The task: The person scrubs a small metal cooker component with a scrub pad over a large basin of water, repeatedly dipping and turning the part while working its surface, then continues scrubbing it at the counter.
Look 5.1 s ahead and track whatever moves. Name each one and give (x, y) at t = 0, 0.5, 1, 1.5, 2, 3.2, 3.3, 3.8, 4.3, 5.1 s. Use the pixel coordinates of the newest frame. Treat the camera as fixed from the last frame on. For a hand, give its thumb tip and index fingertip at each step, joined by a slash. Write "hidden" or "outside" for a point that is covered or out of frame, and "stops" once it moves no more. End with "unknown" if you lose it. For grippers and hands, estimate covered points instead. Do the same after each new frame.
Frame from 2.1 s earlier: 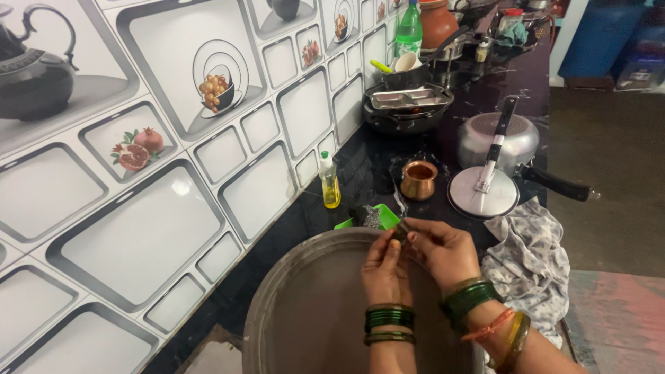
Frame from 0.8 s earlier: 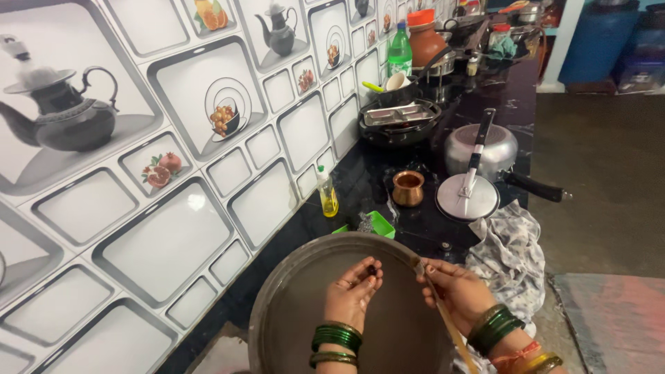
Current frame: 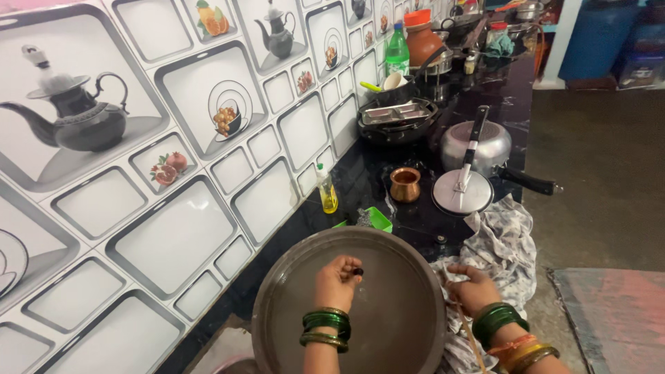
small black whistle cap: (357, 271) (358, 288) (380, 254) (417, 237) (452, 195) hidden hidden hidden hidden (524, 183)
black whistle collar ring: (441, 240) (441, 240) (441, 240) (441, 240) (441, 240) (459, 205) (461, 202) (479, 187) (489, 174) (508, 177)
steel cooker whistle weight: hidden hidden hidden hidden hidden hidden hidden hidden (458, 188) (498, 184)
left hand: (358, 275)/(361, 264) (357, 293)/(361, 281) (381, 260)/(382, 252) (415, 241)/(403, 213) (418, 215)/(425, 201) (444, 211)/(447, 210) (460, 211)/(462, 198) (449, 227)/(439, 207) (462, 196)/(459, 191) (492, 188)/(492, 182)
right hand: (450, 286)/(449, 272) (450, 311)/(440, 302) (433, 279)/(434, 266) (425, 241)/(419, 231) (464, 202)/(453, 189) (478, 202)/(471, 195) (475, 204)/(468, 201) (482, 189)/(481, 181) (490, 181)/(487, 171) (516, 165)/(511, 165)

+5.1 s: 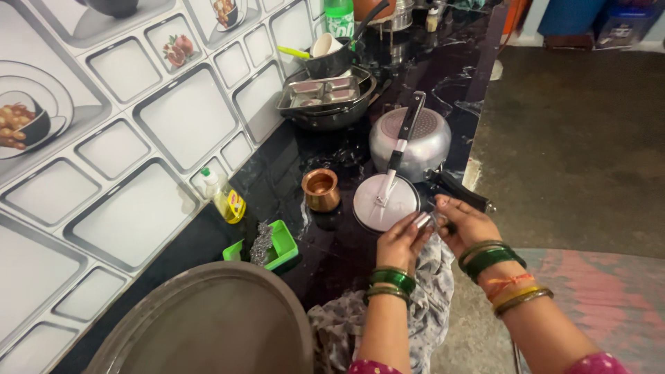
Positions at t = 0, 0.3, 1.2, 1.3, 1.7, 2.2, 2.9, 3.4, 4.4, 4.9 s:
small black whistle cap: (451, 228) (454, 232) hidden hidden hidden hidden hidden hidden (412, 222) (436, 220)
black whistle collar ring: (432, 219) (438, 211) (431, 224) (431, 222) (432, 223) (420, 224) stops
right hand: (444, 203)/(439, 200) (450, 204)/(444, 207) (434, 232)/(435, 219) (435, 231)/(437, 219) (435, 232)/(438, 222) (423, 236)/(424, 219) (422, 232)/(424, 217) (446, 223)/(446, 208) (418, 227)/(405, 217) (438, 228)/(437, 211)

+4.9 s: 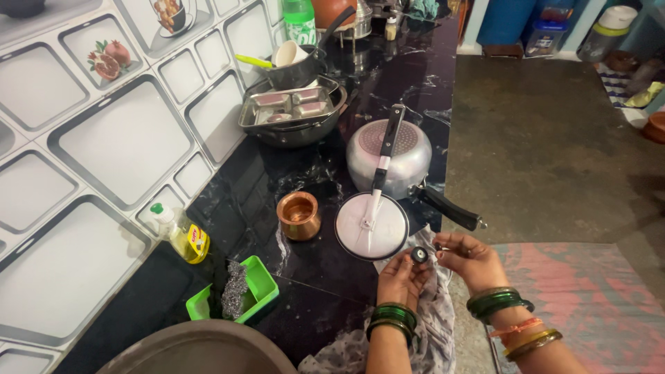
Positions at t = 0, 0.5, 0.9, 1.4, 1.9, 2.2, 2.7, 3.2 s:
small black whistle cap: (439, 247) (423, 253) (422, 253) (419, 253) stops
right hand: (441, 256)/(438, 237) (433, 261)/(428, 246) (432, 258)/(424, 245) (423, 257)/(427, 249) (427, 260)/(420, 236) (422, 258)/(430, 253) (425, 257)/(424, 248) (424, 255)/(419, 244)

